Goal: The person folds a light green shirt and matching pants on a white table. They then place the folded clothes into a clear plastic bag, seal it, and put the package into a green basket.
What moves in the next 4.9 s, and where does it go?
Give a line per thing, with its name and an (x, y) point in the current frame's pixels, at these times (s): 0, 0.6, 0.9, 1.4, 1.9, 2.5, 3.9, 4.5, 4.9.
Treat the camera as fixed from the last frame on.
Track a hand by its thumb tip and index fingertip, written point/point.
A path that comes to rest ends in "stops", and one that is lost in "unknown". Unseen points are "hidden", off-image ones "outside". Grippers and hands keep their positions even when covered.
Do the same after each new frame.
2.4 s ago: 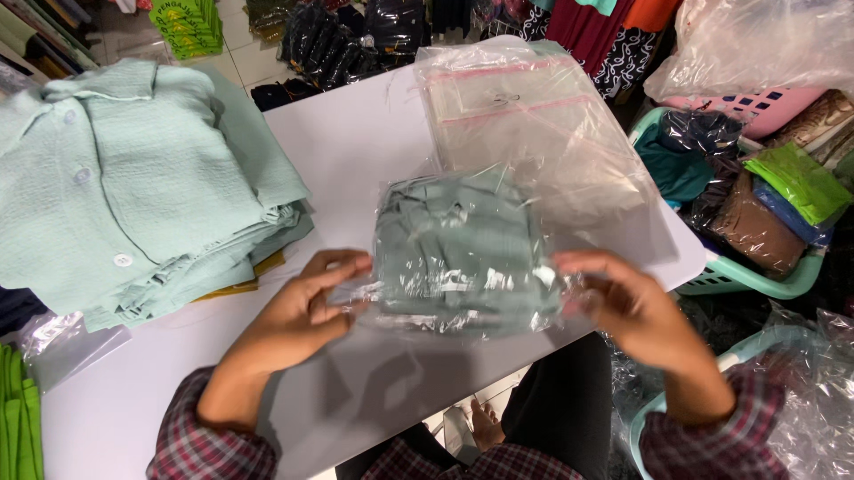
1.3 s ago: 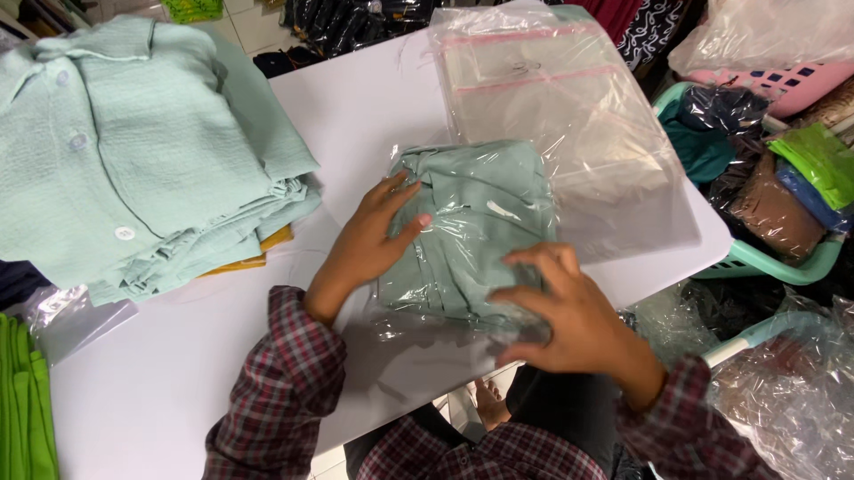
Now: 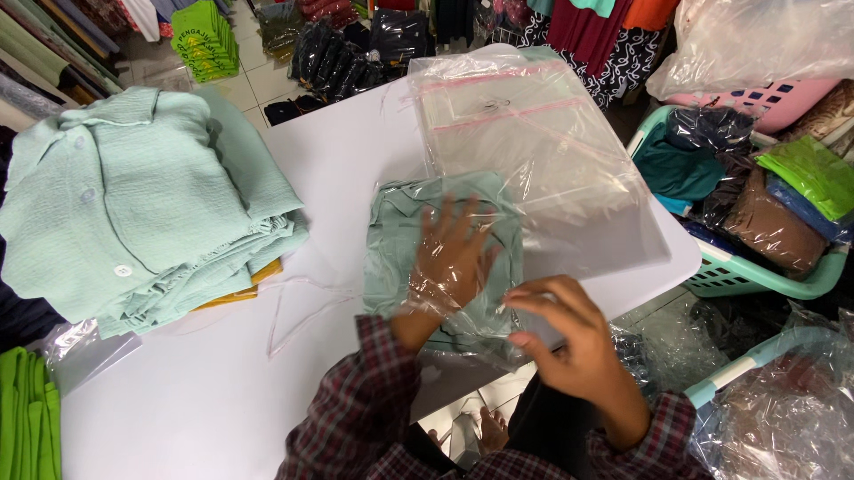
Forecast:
clear plastic bag with folded light green clothes: (444, 264) (447, 260) (445, 260) (444, 259) (444, 261) (446, 267) (441, 262) (431, 233) (408, 202)
left hand: (496, 256)/(492, 219) (464, 235)/(476, 198) (463, 233)/(459, 227) (448, 252)/(437, 244) (431, 305)/(431, 260) (456, 354)/(443, 289) (365, 302)/(383, 295) (341, 237)/(361, 212) (287, 194)/(307, 186)
right hand: (508, 337)/(508, 307) (513, 271)/(511, 245) (507, 277)/(508, 249) (504, 277)/(506, 249) (506, 281)/(507, 255) (440, 250)/(434, 221) (536, 302)/(497, 294) (495, 227)/(485, 212) (508, 168)/(499, 170)

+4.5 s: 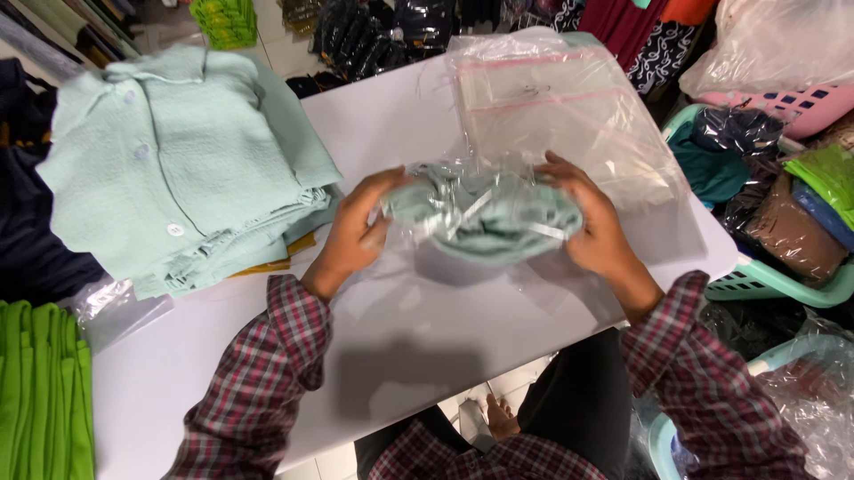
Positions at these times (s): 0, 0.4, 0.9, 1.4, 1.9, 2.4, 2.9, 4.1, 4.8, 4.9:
clear plastic bag with folded light green clothes: (480, 213) (457, 181) (453, 281) (454, 284) (458, 280) (457, 277) (458, 275) (477, 266) stops
left hand: (387, 212)/(411, 188) (339, 164)/(359, 157) (359, 236)/(367, 237) (368, 205)/(365, 203) (357, 180)/(359, 191) (354, 158)/(362, 175) (374, 170)/(369, 169) (515, 150)/(523, 147) (473, 129)/(476, 127) (464, 126)/(467, 123)
right hand: (546, 211)/(537, 195) (559, 153)/(548, 154) (503, 215)/(501, 226) (487, 172)/(501, 184) (510, 165)/(513, 158) (526, 161)/(527, 157) (524, 149)/(524, 157) (524, 159)/(515, 151) stops

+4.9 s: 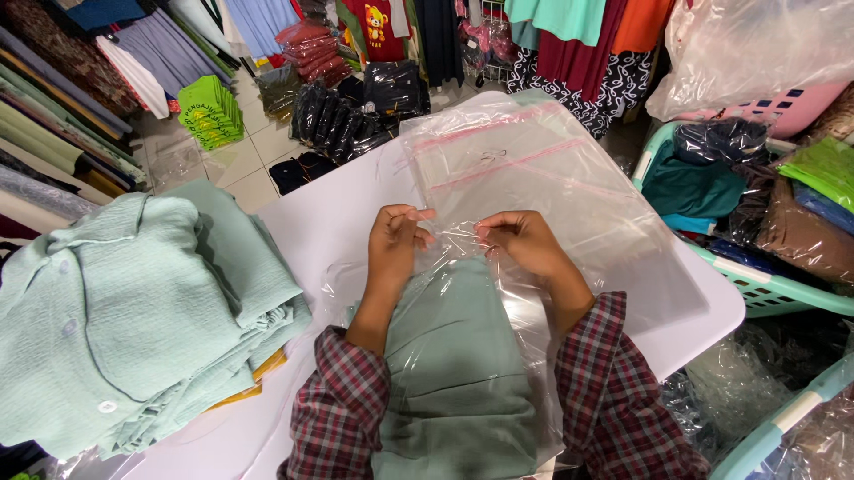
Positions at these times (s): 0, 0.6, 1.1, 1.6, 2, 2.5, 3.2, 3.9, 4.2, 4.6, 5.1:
clear plastic bag with folded light green clothes: (456, 367) (452, 367) (445, 370) (443, 369) (452, 354) (451, 351) stops
left hand: (413, 221)/(417, 217) (406, 252)/(407, 250) (378, 229)/(378, 234) (371, 262)/(375, 264) (325, 227)/(334, 229) (294, 226)/(297, 229) (304, 234)/(292, 217) (353, 255)/(355, 255) (344, 255)/(348, 253) (330, 237)/(350, 258) (352, 248)/(355, 254)
right hand: (484, 240)/(478, 233) (487, 239)/(483, 231) (490, 234)/(487, 228) (489, 235)/(488, 229) (505, 223)/(504, 216) (514, 219)/(514, 213) (518, 220)/(519, 215) (508, 241)/(513, 234) (511, 235)/(514, 231) (535, 198)/(519, 239) (511, 229)/(511, 228)

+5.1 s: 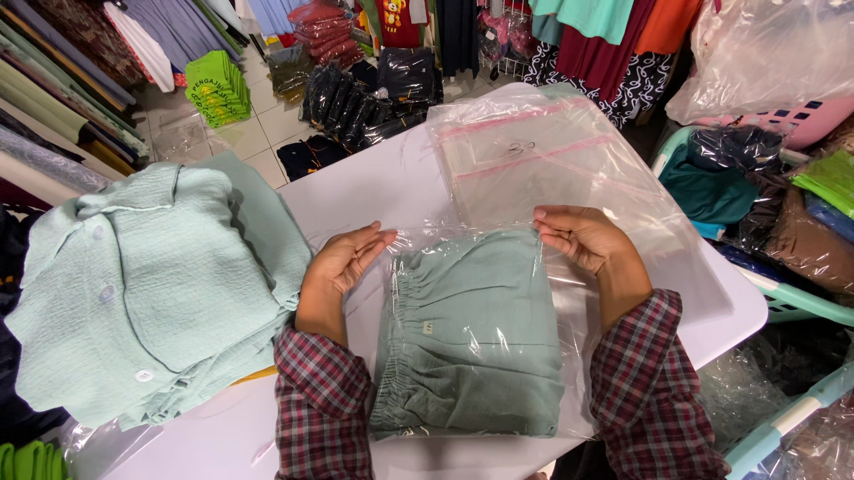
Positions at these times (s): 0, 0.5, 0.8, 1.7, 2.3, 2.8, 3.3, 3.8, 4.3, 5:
clear plastic bag with folded light green clothes: (471, 332) (473, 326) (473, 330) (483, 332) (474, 329) (476, 328) (471, 334) (469, 337) (463, 333) (452, 291)
left hand: (380, 228)/(381, 235) (373, 239)/(375, 229) (377, 251)/(374, 238) (479, 294)/(460, 256) (480, 293)/(459, 255) (429, 274)/(397, 254) (468, 322)/(450, 277) (420, 308)/(383, 282) (419, 312)/(387, 299) (373, 333)/(350, 284)
right hand: (541, 218)/(540, 218) (552, 216)/(548, 204) (559, 227)/(565, 213) (495, 306)/(503, 256) (489, 307)/(498, 264) (493, 309)/(503, 264) (468, 336)/(473, 291) (528, 315)/(560, 280) (509, 319)/(536, 295) (506, 319)/(512, 289)

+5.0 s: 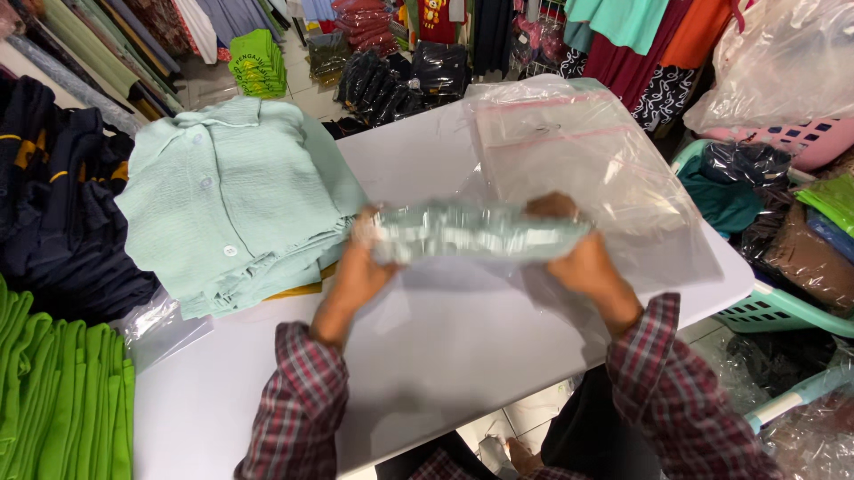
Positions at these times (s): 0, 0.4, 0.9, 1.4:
clear plastic bag with folded light green clothes: (478, 233) (476, 302) (468, 302) (467, 298)
left hand: (406, 264)/(392, 218) (403, 296)/(410, 266) (462, 293)/(447, 259) (462, 292)/(449, 261)
right hand: (521, 262)/(529, 235) (548, 296)/(510, 271) (469, 291)/(466, 259) (468, 289)/(466, 262)

